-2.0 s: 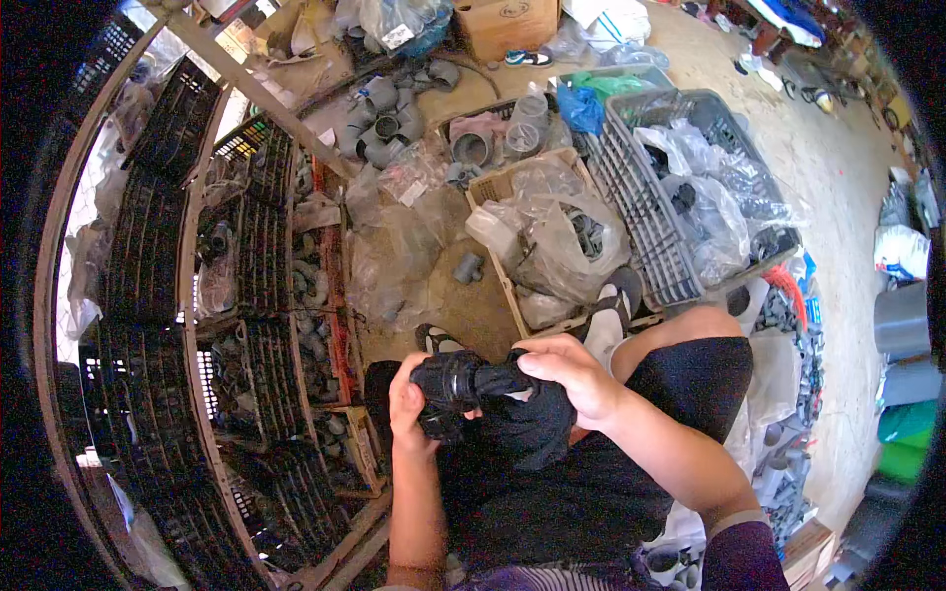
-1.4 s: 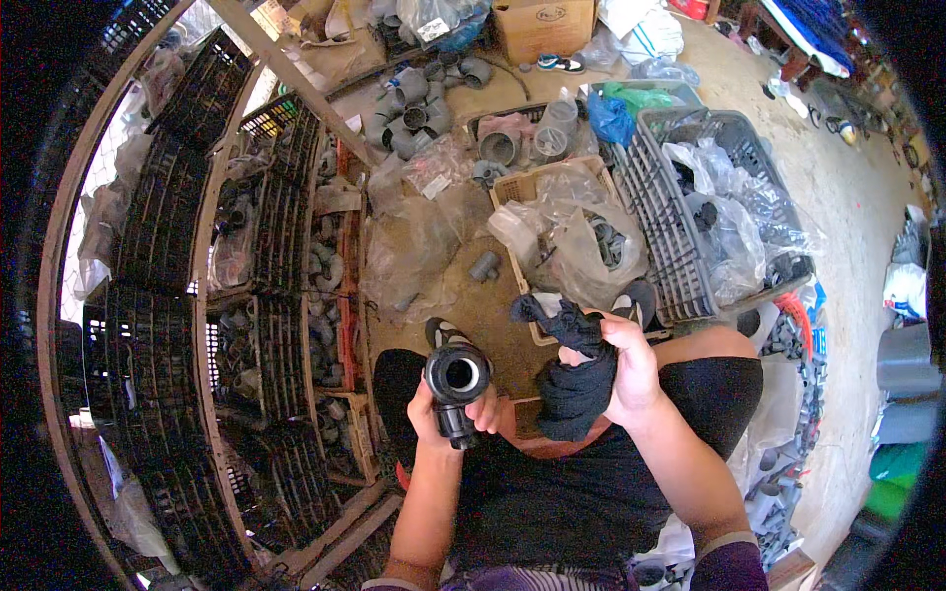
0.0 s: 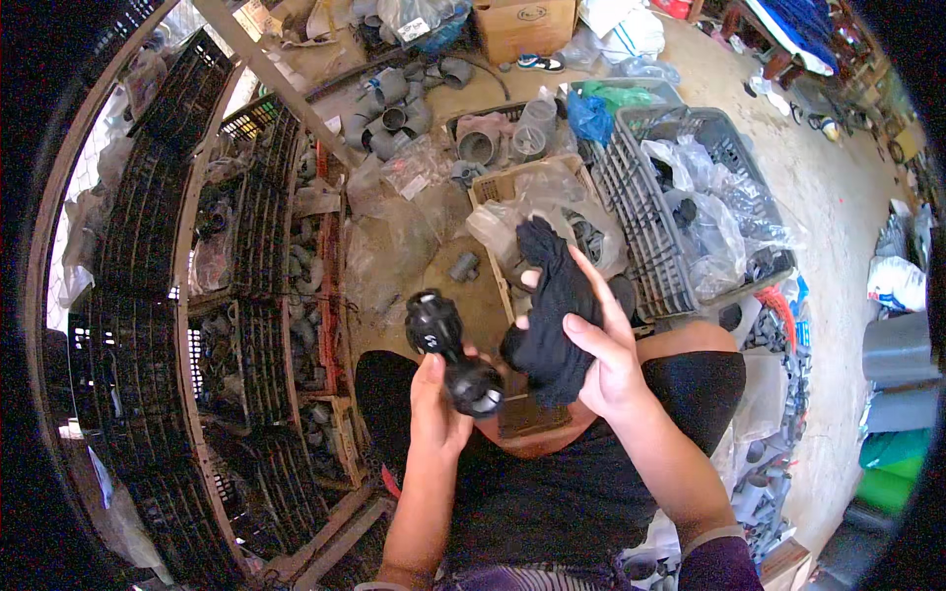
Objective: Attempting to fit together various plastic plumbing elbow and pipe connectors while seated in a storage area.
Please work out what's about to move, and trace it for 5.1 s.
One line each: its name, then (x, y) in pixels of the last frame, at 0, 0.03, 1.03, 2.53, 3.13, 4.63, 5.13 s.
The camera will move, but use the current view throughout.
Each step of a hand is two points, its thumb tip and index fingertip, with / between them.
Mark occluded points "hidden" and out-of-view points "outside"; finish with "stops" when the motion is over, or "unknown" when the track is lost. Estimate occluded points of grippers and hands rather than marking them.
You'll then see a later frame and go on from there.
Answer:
black compression elbow fitting: (448, 355) (445, 352) (416, 343) (421, 361) (415, 369) (401, 351) (411, 361)
black cloth with gray band: (551, 318) (553, 321) (498, 386) (515, 383) (502, 402) (492, 372) (525, 374)
left hand: (435, 357)/(462, 343) (426, 354)/(455, 341) (399, 347)/(417, 334) (413, 367)/(396, 337) (409, 379)/(391, 347) (386, 364)/(372, 333) (399, 372)/(369, 344)
right hand: (582, 311)/(567, 251) (578, 315)/(570, 252) (499, 394)/(490, 376) (501, 388)/(501, 367) (486, 390)/(484, 383) (494, 383)/(499, 356) (498, 382)/(503, 362)

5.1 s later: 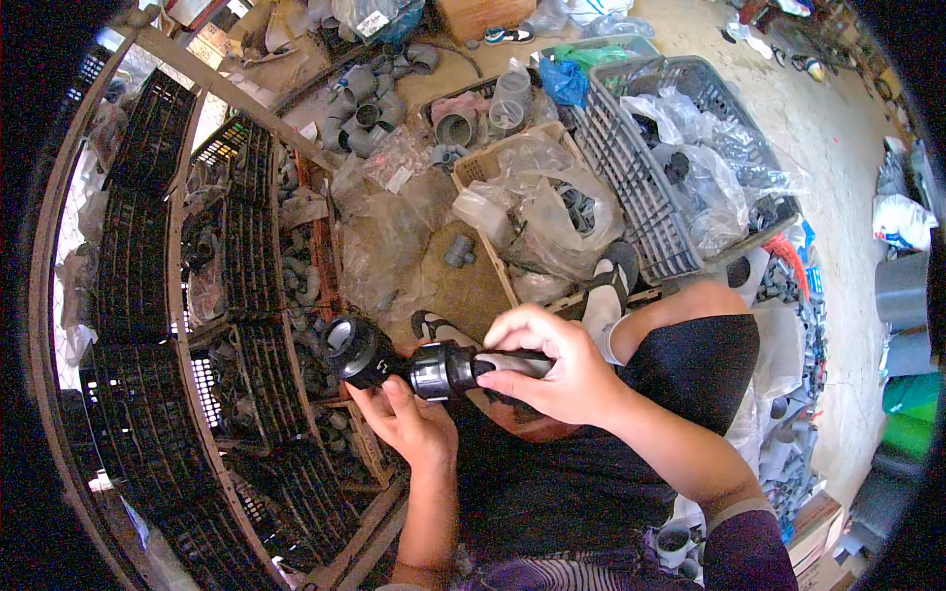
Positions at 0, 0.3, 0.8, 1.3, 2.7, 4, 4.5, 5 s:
black compression elbow fitting: (399, 365) (386, 361) (403, 371) (383, 358) (401, 378) (393, 378) (404, 386) (437, 375)
black cloth with gray band: (514, 366) (500, 383) (518, 377) (475, 390) (500, 346) (541, 399) (541, 351) (508, 350)
left hand: (386, 379)/(356, 354) (376, 374)/(357, 347) (391, 383)/(362, 349) (369, 369)/(365, 352) (354, 423)/(382, 353) (359, 424)/(369, 358) (356, 419)/(379, 361) (404, 429)/(408, 360)
right hand: (486, 379)/(489, 356) (484, 384)/(475, 365) (493, 388)/(496, 373) (467, 409)/(459, 366) (496, 369)/(486, 345) (518, 346)/(518, 377) (532, 308)/(525, 317) (488, 364)/(488, 332)

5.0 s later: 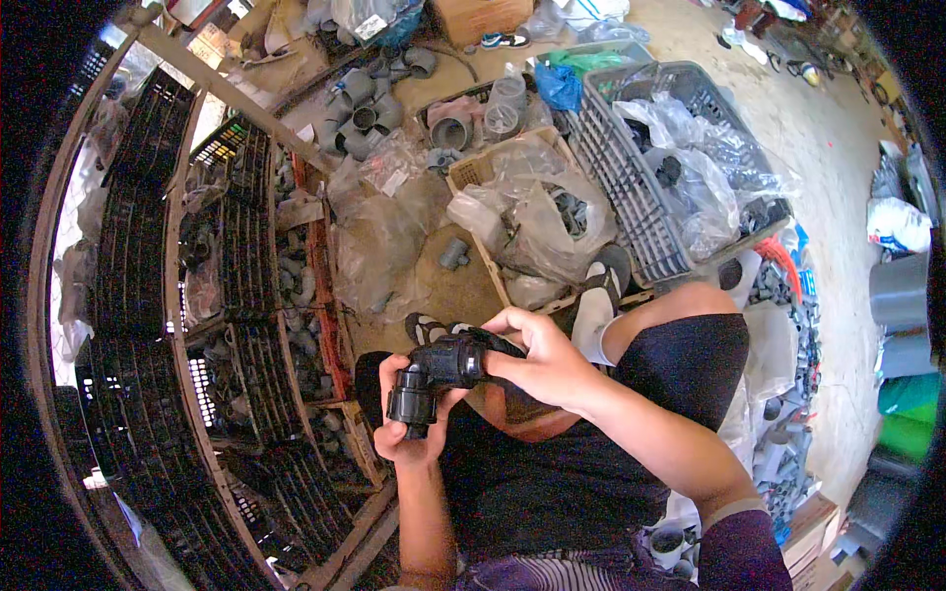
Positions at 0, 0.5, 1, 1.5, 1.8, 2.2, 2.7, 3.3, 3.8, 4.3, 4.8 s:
black compression elbow fitting: (430, 372) (448, 365) (445, 370) (439, 373) (450, 377) (463, 397) (458, 394) (465, 375) (471, 375) (452, 396) (473, 362)
left hand: (397, 426)/(402, 357) (431, 373)/(438, 338) (435, 380)/(427, 343) (430, 389)/(415, 345) (429, 405)/(438, 356) (471, 429)/(453, 362) (459, 433)/(448, 355) (464, 399)/(434, 369) (474, 405)/(441, 357) (445, 436)/(455, 375) (478, 378)/(438, 331)
right hand: (479, 362)/(480, 331) (483, 362)/(488, 328) (480, 367)/(492, 336) (488, 368)/(491, 345) (493, 369)/(493, 344) (508, 389)/(499, 370) (500, 387)/(495, 366) (516, 379)/(507, 356) (523, 378)/(517, 359) (501, 396)/(498, 380) (521, 375)/(522, 368)

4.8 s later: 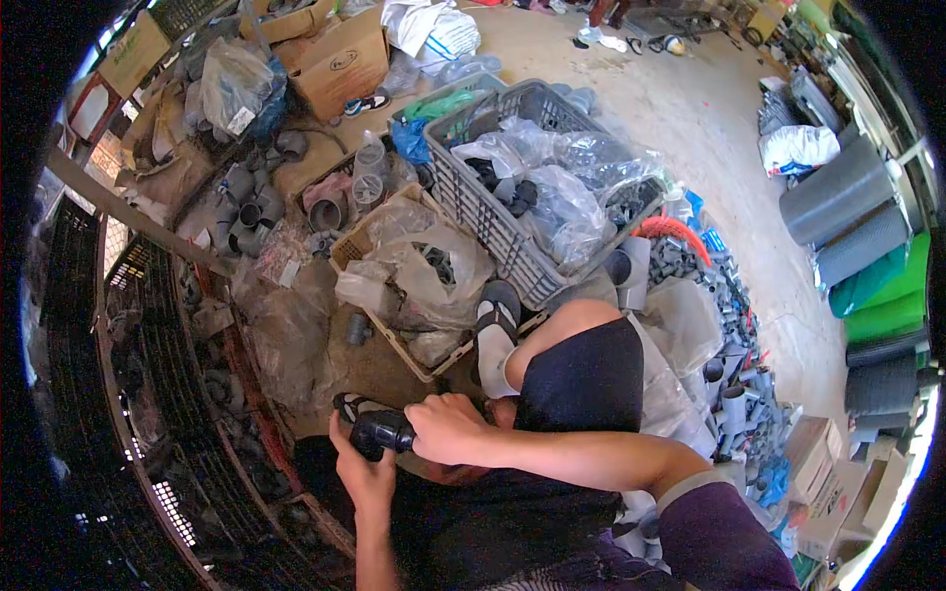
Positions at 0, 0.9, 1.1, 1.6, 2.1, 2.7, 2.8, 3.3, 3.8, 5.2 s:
black compression elbow fitting: (378, 431) (500, 174) (499, 170) hidden hidden hidden hidden hidden hidden hidden
black cloth with gray band: hidden (518, 231) (504, 221) (505, 227) (419, 266) (398, 299) (398, 293) (382, 305) (411, 269) (311, 277)
gray PVC reducing elbow: (324, 242) (324, 242) (324, 242) (324, 242) (324, 242) (324, 242) (324, 242) (324, 242) (324, 242) (243, 316)
left hand: (390, 444)/(340, 411) (192, 390)/(212, 244) (227, 331)/(241, 211) (160, 558)/(115, 476) unknown
right hand: (422, 432)/(423, 425) (520, 181)/(500, 190) (509, 167)/(495, 180) (507, 175)/(498, 181) (398, 194)/(391, 189) (369, 258)/(372, 238) (370, 257)/(374, 235) (363, 264)/(367, 234) (434, 248)/(429, 210) (319, 265)/(315, 260)

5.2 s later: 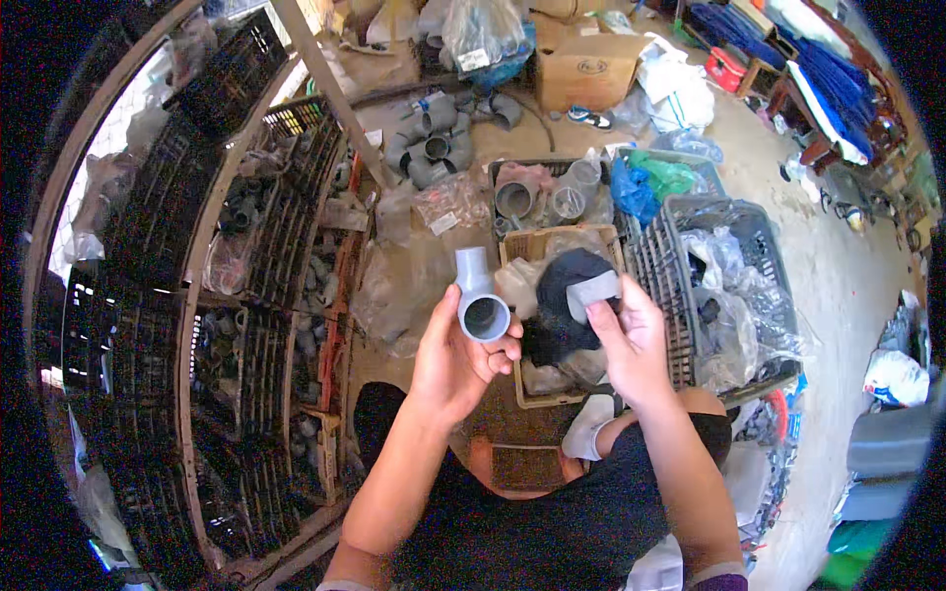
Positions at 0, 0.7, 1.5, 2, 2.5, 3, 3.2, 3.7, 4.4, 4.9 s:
black cloth with gray band: (571, 304) (551, 370) (567, 387) (579, 361) (556, 394) (571, 380) (568, 400) (568, 349) (583, 387) (572, 393)
gray PVC reducing elbow: (479, 295) (495, 320) (496, 355) (510, 368) (497, 346) (519, 372) (491, 347) (498, 355) (512, 372) (512, 358)
left hand: (445, 286)/(498, 299) (462, 323)/(491, 313) (515, 380)/(483, 310) (530, 386)/(494, 329) (511, 363)/(472, 310) (544, 389)/(499, 332) (522, 352)/(482, 313) (537, 352)/(495, 323) (551, 379)/(505, 336) (489, 405)/(510, 320)
right hand: (590, 302)/(582, 291) (550, 368)/(537, 342) (555, 370)/(559, 351) (558, 368)/(578, 351) (540, 378)/(533, 342) (545, 367)/(549, 357) (537, 378)/(539, 332) (575, 357)/(567, 331) (565, 372)/(570, 350) (566, 355)/(575, 342)

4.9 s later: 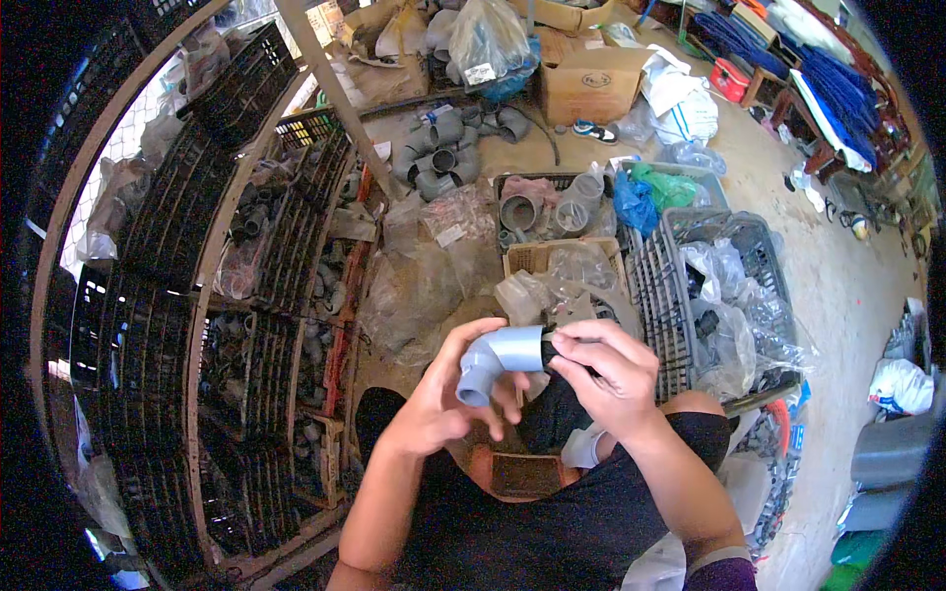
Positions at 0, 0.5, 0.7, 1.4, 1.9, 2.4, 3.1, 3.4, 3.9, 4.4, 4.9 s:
black cloth with gray band: (559, 396) (554, 361) (553, 390) (539, 377) (535, 381) (526, 426) (559, 402) (561, 385) (570, 361) (591, 350) (592, 357)
gray PVC reducing elbow: (495, 358) (491, 364) (493, 369) (469, 356) (483, 376) (493, 379) (365, 369) (389, 380) (423, 357) (440, 381) (439, 383)
left hand: (475, 400)/(501, 327) (464, 347)/(490, 339) (487, 370)/(488, 342) (472, 361)/(465, 329) (477, 363)/(488, 365) (504, 392)/(487, 355) (378, 379)/(368, 348) (383, 387)/(385, 358) (387, 349)/(451, 342) (400, 362)/(474, 356) (407, 365)/(477, 357)
right hand: (554, 360)/(561, 348) (549, 368)/(560, 344) (544, 383)/(556, 362) (522, 391)/(535, 344) (539, 394)/(537, 359) (530, 379)/(519, 385) (574, 374)/(561, 389) (589, 356)/(567, 363) (611, 336)/(557, 325) (608, 313)/(576, 304) (563, 370)/(559, 330)

